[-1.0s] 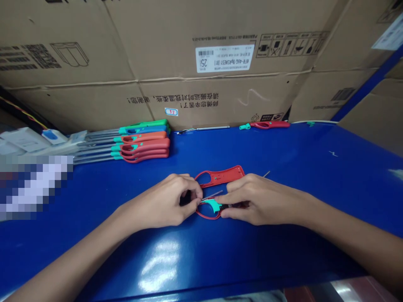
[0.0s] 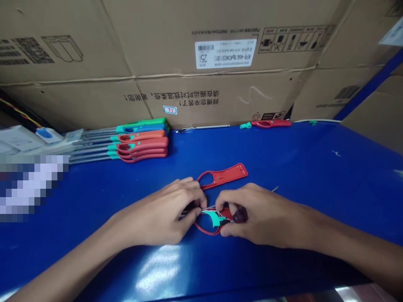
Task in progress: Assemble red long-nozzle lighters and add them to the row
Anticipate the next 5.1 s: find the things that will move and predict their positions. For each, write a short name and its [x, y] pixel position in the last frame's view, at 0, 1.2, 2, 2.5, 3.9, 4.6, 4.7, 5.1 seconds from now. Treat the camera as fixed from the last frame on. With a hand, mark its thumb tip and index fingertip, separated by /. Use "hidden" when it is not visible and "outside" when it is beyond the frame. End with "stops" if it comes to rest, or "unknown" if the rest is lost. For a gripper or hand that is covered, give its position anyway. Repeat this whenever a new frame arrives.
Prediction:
open red lighter body with green trigger and long nozzle: [213, 220] [219, 216] [220, 208] stops
purple-handled screwdriver: [241, 215] [240, 201] [268, 168] [256, 176] [260, 184] [259, 189] [266, 183] [264, 190]
left hand: [196, 210]/[205, 213] [206, 205]/[217, 211] [201, 203]/[211, 207] stops
right hand: [225, 230]/[221, 220] [230, 208]/[236, 218] [238, 174]/[265, 165] [233, 182]/[255, 175] [231, 192]/[252, 188] [230, 196]/[250, 195] [234, 191]/[257, 191] [234, 197]/[255, 200]

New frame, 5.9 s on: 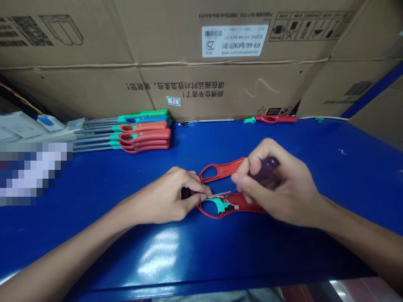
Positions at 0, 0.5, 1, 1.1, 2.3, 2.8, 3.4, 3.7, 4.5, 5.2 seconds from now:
open red lighter body with green trigger and long nozzle: [221, 205] [221, 207] [224, 206] [224, 206] [226, 201] [225, 201] [229, 199] [227, 198] stops
purple-handled screwdriver: [259, 174] [250, 162] [266, 159] [266, 160] [287, 151] [285, 150] [267, 174] [256, 185] [251, 191] [260, 182]
left hand: [207, 196]/[215, 207] [207, 197]/[213, 209] [206, 196]/[214, 204] [206, 196]/[215, 204] [202, 198]/[216, 198] [201, 191]/[206, 194] [206, 196]/[203, 199] [206, 197]/[208, 200] [207, 194]/[211, 193] [205, 194]/[215, 194]
right hand: [236, 180]/[256, 176] [229, 164]/[250, 156] [240, 161]/[262, 158] [242, 163]/[264, 160] [256, 152]/[279, 143] [253, 153]/[274, 142] [240, 181]/[240, 180] [242, 189]/[236, 193] [244, 191]/[251, 199] [243, 189]/[246, 190]

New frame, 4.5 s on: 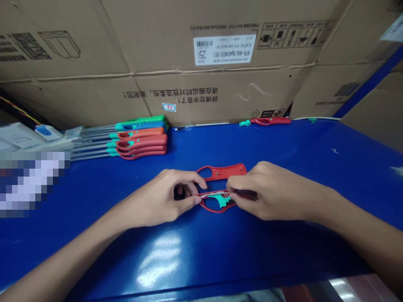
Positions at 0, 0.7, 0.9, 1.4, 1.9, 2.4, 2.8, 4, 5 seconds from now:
purple-handled screwdriver: [247, 194] [254, 184] [267, 156] [260, 164] [258, 170] [260, 172] [261, 175] [261, 190] [264, 193]
left hand: [203, 198]/[207, 196] [202, 198]/[212, 198] [201, 197]/[210, 198] [201, 199]/[212, 199] [203, 200]/[214, 199] [204, 201]/[213, 202] [202, 202]/[213, 202] [203, 204]/[212, 206] [204, 206]/[212, 209]
right hand: [240, 194]/[246, 201] [238, 192]/[241, 192] [245, 163]/[253, 158] [237, 172]/[253, 167] [235, 181]/[249, 174] [237, 181]/[251, 179] [236, 183]/[250, 181] [237, 194]/[250, 200] [236, 198]/[250, 200]

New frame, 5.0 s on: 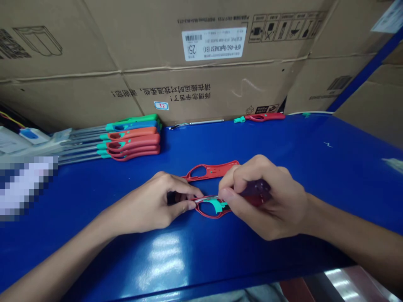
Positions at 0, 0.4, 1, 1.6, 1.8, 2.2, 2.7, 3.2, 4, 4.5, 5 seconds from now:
open red lighter body with green trigger and long nozzle: [218, 206] [217, 206] [218, 207] [217, 206] [217, 206] [217, 206] [215, 210] [204, 201] stops
purple-handled screwdriver: [254, 191] [252, 191] [258, 185] [256, 197] [255, 198] [268, 174] [242, 166] outside [350, 154] [292, 140] [323, 153]
clear lighter gas tank: hidden hidden hidden hidden hidden hidden hidden outside [323, 158] [279, 151] [299, 170]
left hand: [197, 205]/[206, 208] [198, 204]/[208, 205] [197, 205]/[208, 206] [198, 205]/[207, 209] [197, 204]/[207, 208] [195, 203]/[203, 206] [190, 203]/[196, 205] [182, 195]/[186, 198] [190, 187]/[197, 189] [207, 210]/[211, 195] [209, 209]/[212, 199]
right hand: [227, 197]/[239, 200] [227, 196]/[236, 200] [233, 191]/[248, 192] [232, 200]/[243, 208] [229, 204]/[240, 210] [238, 177]/[249, 182] [230, 171]/[230, 173] [368, 123]/[386, 129] [316, 165]/[323, 176] [271, 163]/[283, 157] [300, 169]/[316, 172]

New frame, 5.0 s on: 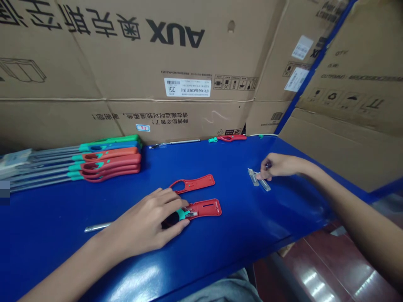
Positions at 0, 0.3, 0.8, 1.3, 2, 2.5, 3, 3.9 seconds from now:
purple-handled screwdriver: [268, 165] [269, 155] [240, 158] [261, 165] [213, 190] [211, 200] [209, 203] [210, 204]
clear lighter gas tank: [253, 177] [253, 177] [253, 177] [257, 175] [201, 195] [200, 204] [198, 206] [197, 207]
clear lighter gas tank: [264, 182] [266, 169] [237, 171] [238, 174] stops
left hand: [187, 218]/[191, 210] [186, 221]/[190, 212] [185, 223]/[189, 213] [183, 224]/[194, 218] [183, 215]/[185, 216] stops
right hand: [256, 178]/[267, 180] [255, 167]/[256, 168] [228, 168]/[232, 169] [254, 178]/[258, 176] [206, 203]/[203, 202] [208, 209]/[205, 211] [206, 210]/[201, 214] [205, 210]/[203, 215]

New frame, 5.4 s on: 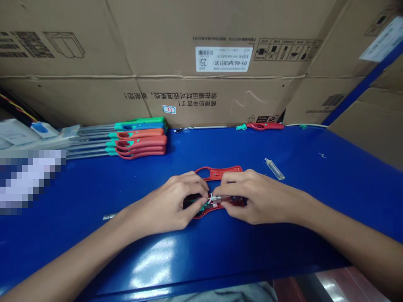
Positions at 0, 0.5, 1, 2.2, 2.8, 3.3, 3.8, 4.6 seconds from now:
purple-handled screwdriver: [239, 200] [237, 203] [237, 206] [239, 200] [239, 198] [240, 195] [238, 193] [240, 190]
left hand: [205, 199]/[211, 205] [205, 199]/[210, 208] [206, 199]/[209, 212] [205, 211]/[207, 203] [206, 212]/[211, 207] [207, 212]/[217, 210] [206, 214]/[212, 204] [209, 207]/[207, 206]
right hand: [228, 200]/[216, 204] [225, 204]/[216, 209] [224, 205]/[217, 208] [229, 202]/[221, 206] [228, 201]/[229, 209] [231, 199]/[225, 208] [228, 204]/[221, 199] [229, 204]/[225, 198]

